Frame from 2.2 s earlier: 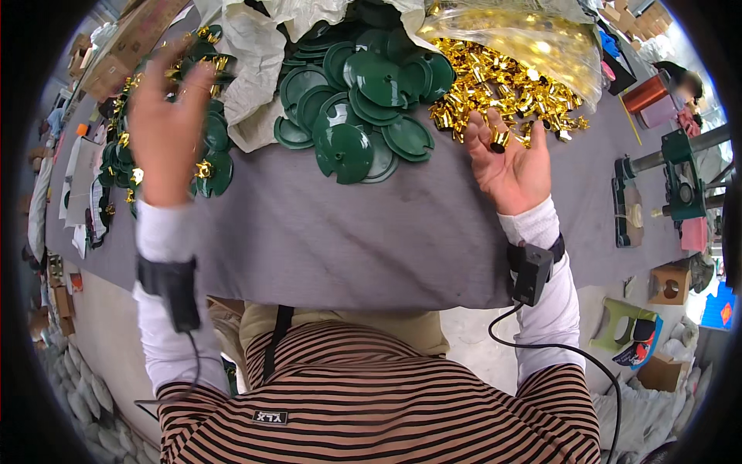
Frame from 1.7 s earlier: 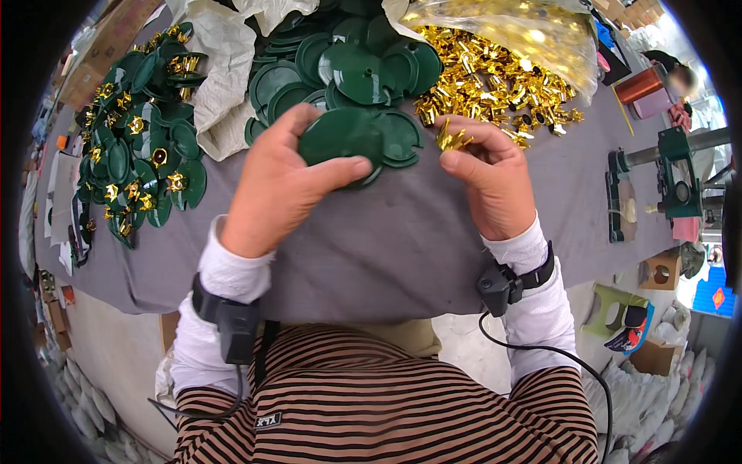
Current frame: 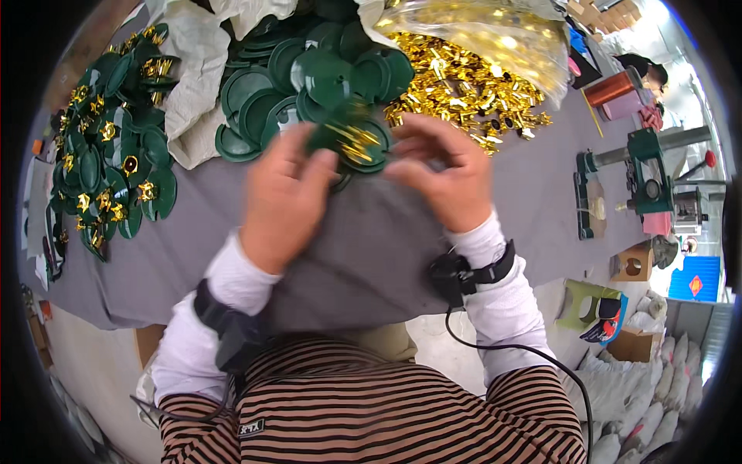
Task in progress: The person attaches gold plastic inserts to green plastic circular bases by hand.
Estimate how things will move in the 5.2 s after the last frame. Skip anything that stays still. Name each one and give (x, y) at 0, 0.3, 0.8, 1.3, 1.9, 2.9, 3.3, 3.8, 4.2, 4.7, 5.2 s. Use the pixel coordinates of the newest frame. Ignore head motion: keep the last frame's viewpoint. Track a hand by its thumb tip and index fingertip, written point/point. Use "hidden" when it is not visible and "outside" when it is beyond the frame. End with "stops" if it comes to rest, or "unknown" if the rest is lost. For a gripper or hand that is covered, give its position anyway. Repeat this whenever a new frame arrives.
green plastic disc: (325, 168) (325, 168) (331, 155) (368, 144) (383, 141) hidden hidden hidden hidden hidden hidden
green plastic disc: (369, 145) (369, 145) (369, 145) hidden hidden (356, 144) (372, 138) (398, 150) (331, 119) hidden hidden
green plastic disc: (290, 125) (290, 125) (290, 125) (290, 125) (290, 125) (290, 125) (290, 125) (290, 125) (293, 134) (296, 144) (351, 153)
gold plastic insert: hidden (475, 140) (441, 138) (407, 149) (407, 157) hidden hidden hidden hidden hidden hidden
gold plastic insert: hidden hidden hidden hidden hidden (432, 139) (396, 156) (410, 164) (349, 131) hidden hidden
gold plastic insert: hidden hidden hidden hidden hidden (444, 204) (439, 203) (434, 202) (429, 201) (408, 167) (388, 170)
right hand: (389, 163)/(400, 128) (450, 147)/(473, 129) (441, 130)/(439, 124) (407, 165)/(421, 155) (394, 168)/(406, 163) (433, 152)/(432, 125) (396, 176)/(404, 147) (403, 181)/(420, 161) (417, 137)/(419, 133) (414, 184)/(411, 153) (390, 185)/(395, 168)

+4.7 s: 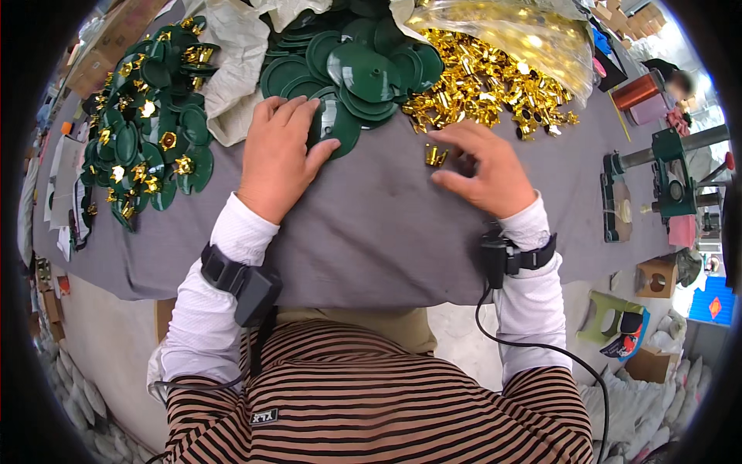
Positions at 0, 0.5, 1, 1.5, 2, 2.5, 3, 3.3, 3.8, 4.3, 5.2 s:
green plastic disc: (332, 129) (381, 138) (395, 137) (394, 128) hidden hidden hidden hidden hidden hidden hidden
green plastic disc: (363, 72) (363, 72) (363, 72) (363, 72) (363, 72) (365, 104) (388, 122) (405, 134) (410, 123) hidden hidden
gold plastic insert: (436, 155) (416, 156) (413, 146) (409, 142) hidden hidden hidden hidden hidden hidden hidden
gold plastic insert: hidden hidden hidden hidden (426, 125) (425, 154) (427, 142) (419, 145) (423, 137) hidden hidden
gold plastic insert: hidden hidden hidden hidden hidden hidden hidden hidden hidden (474, 111) (436, 141)
left hand: (327, 139)/(315, 100) (388, 147)/(377, 133) (394, 168)/(381, 147) (385, 160)/(387, 137) (249, 52)/(226, 26) (374, 138)/(388, 97) (385, 121)/(368, 96) (395, 154)/(394, 130) (393, 145)/(398, 115) (391, 126)/(372, 93) (416, 155)/(417, 139)
right hand: (441, 172)/(438, 142) (418, 170)/(423, 154) (416, 165)/(424, 154) (421, 136)/(418, 137) (419, 135)/(427, 119) (426, 162)/(426, 141) (433, 158)/(442, 132) (426, 162)/(428, 138) (425, 152)/(424, 125) (487, 110)/(484, 100) (432, 152)/(440, 128)

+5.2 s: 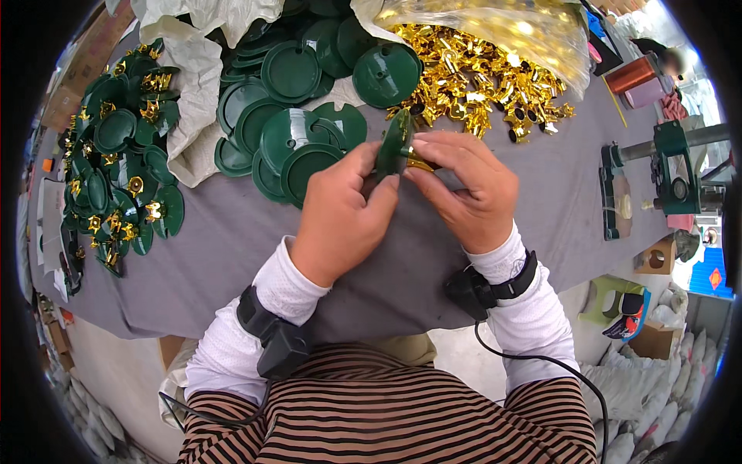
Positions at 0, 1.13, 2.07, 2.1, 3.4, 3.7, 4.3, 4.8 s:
green plastic disc: (394, 145) (126, 128) hidden hidden hidden hidden hidden hidden
green plastic disc: (386, 75) (386, 75) (377, 123) (380, 124) (355, 126) hidden hidden hidden
green plastic disc: hidden hidden hidden hidden (378, 116) (378, 116) (378, 116) (396, 124)
gold plastic insert: hidden (421, 129) (454, 127) (453, 129) (379, 131) hidden hidden hidden
gold plastic insert: hidden hidden hidden hidden hidden (431, 161) (444, 143) (409, 150)
left hand: (395, 176)/(395, 156) (332, 83)/(335, 47) (367, 126)/(354, 104) (367, 129)/(355, 108) (350, 136)/(340, 120) unknown
right hand: (413, 172)/(421, 146) (416, 141)/(421, 123) (447, 138)/(453, 118) (444, 143)/(451, 123) (449, 129)/(448, 121) (428, 168)/(431, 152) (444, 153)/(448, 126) (414, 170)/(422, 143)

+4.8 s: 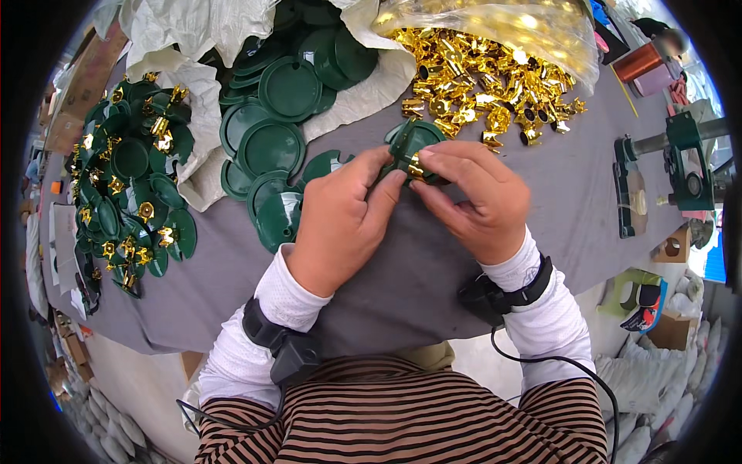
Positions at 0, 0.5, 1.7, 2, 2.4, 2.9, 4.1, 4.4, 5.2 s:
green plastic disc: (400, 148) (416, 161) hidden hidden hidden hidden hidden hidden hidden
green plastic disc: (427, 148) (427, 148) (427, 148) (422, 144) (415, 131) (427, 150) hidden hidden hidden
green plastic disc: hidden hidden hidden hidden hidden hidden (415, 156) (350, 137) hidden
green plastic disc: (320, 244) (320, 244) (320, 244) (320, 244) (320, 244) (320, 244) (320, 244) (320, 244) (370, 169)
gold plastic insert: hidden hidden (468, 164) (453, 154) (437, 155) (440, 158) hidden hidden hidden
gold plastic insert: hidden hidden hidden hidden hidden hidden (439, 156) (382, 148) hidden
left hand: (398, 177)/(390, 156) (401, 182)/(395, 160) (251, 118)/(223, 84) (421, 183)/(412, 152) (403, 155)/(393, 140) (413, 183)/(417, 162) (421, 192)/(407, 178) (338, 162)/(322, 155) (363, 195)/(362, 173)
right hand: (424, 184)/(431, 158) (433, 172)/(440, 154) (457, 176)/(466, 152) (445, 164)/(455, 139) (435, 169)/(449, 143) (437, 171)/(451, 151) (432, 174)/(450, 137) (419, 176)/(421, 141) (422, 178)/(424, 142)

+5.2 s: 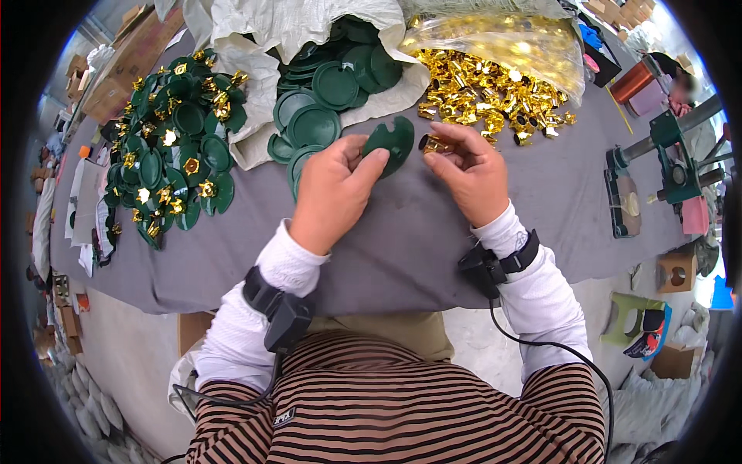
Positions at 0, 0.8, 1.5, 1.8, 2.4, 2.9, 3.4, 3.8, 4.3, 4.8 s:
green plastic disc: (388, 146) (411, 146) (385, 156) hidden hidden hidden hidden hidden hidden hidden
green plastic disc: hidden (323, 188) (323, 188) (323, 188) (329, 170) (396, 136) (420, 135) (416, 140) (437, 142) hidden
gold plastic insert: (435, 145) (428, 150) (397, 167) hidden hidden hidden hidden hidden hidden hidden
gold plastic insert: hidden hidden hidden (451, 126) (454, 125) (435, 127) (434, 149) (437, 148) (436, 166) hidden
gold plastic insert: hidden hidden hidden hidden hidden (460, 141) (451, 162) (456, 157) (438, 151) (421, 146)
left hand: (381, 165)/(382, 150) (408, 168)/(410, 143) (375, 178)/(367, 159) (188, 100)/(173, 81) (347, 180)/(322, 138) (403, 142)/(387, 123) (415, 158)/(416, 137) (415, 161)/(410, 138) (417, 165)/(432, 142) (154, 79)/(123, 69)
right hand: (428, 157)/(431, 133) (429, 158)/(430, 144) (419, 154)/(421, 145) (446, 134)/(450, 120) (449, 134)/(452, 118) (442, 144)/(449, 121) (432, 161)/(436, 137) (433, 161)/(439, 137) (447, 151)/(439, 153) (435, 147)/(430, 135)

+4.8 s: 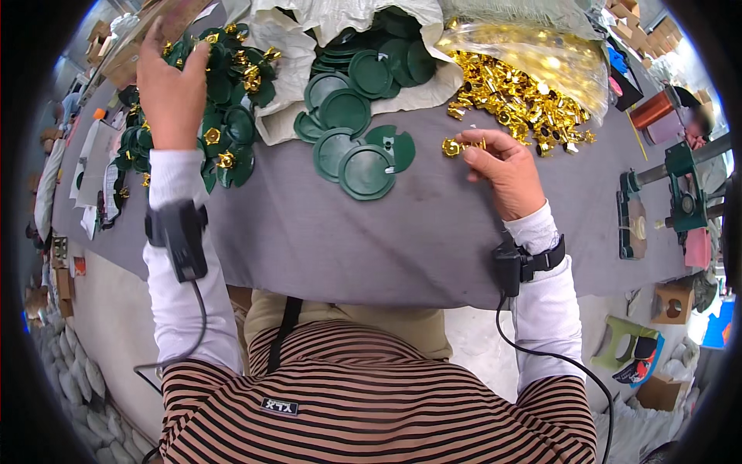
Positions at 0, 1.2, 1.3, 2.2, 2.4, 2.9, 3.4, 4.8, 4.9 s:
green plastic disc: (366, 172) (447, 143) (451, 142) hidden hidden hidden hidden hidden hidden
green plastic disc: (391, 148) (391, 148) (391, 148) (404, 152) (412, 136) (437, 146) (413, 124) hidden hidden
green plastic disc: (340, 154) (340, 154) (340, 154) (340, 154) (340, 154) (340, 154) hidden (450, 127) (449, 124)
gold plastic insert: hidden hidden hidden (476, 160) (473, 155) (452, 155) (430, 138) hidden hidden
left hand: (198, 39)/(167, 23) (430, 173)/(439, 145) (431, 168)/(443, 142) (403, 167)/(406, 127) (425, 161)/(414, 116) (438, 168)/(430, 138) (411, 145)/(406, 117) (441, 154)/(431, 147) (441, 160)/(433, 148)
right hand: (468, 150)/(463, 138) (451, 163)/(452, 153) (458, 155)/(451, 153) (476, 170)/(479, 153) (471, 166)/(478, 150) (454, 166)/(460, 144) (505, 137)/(520, 123) (462, 157)/(470, 142) (461, 158)/(469, 144)

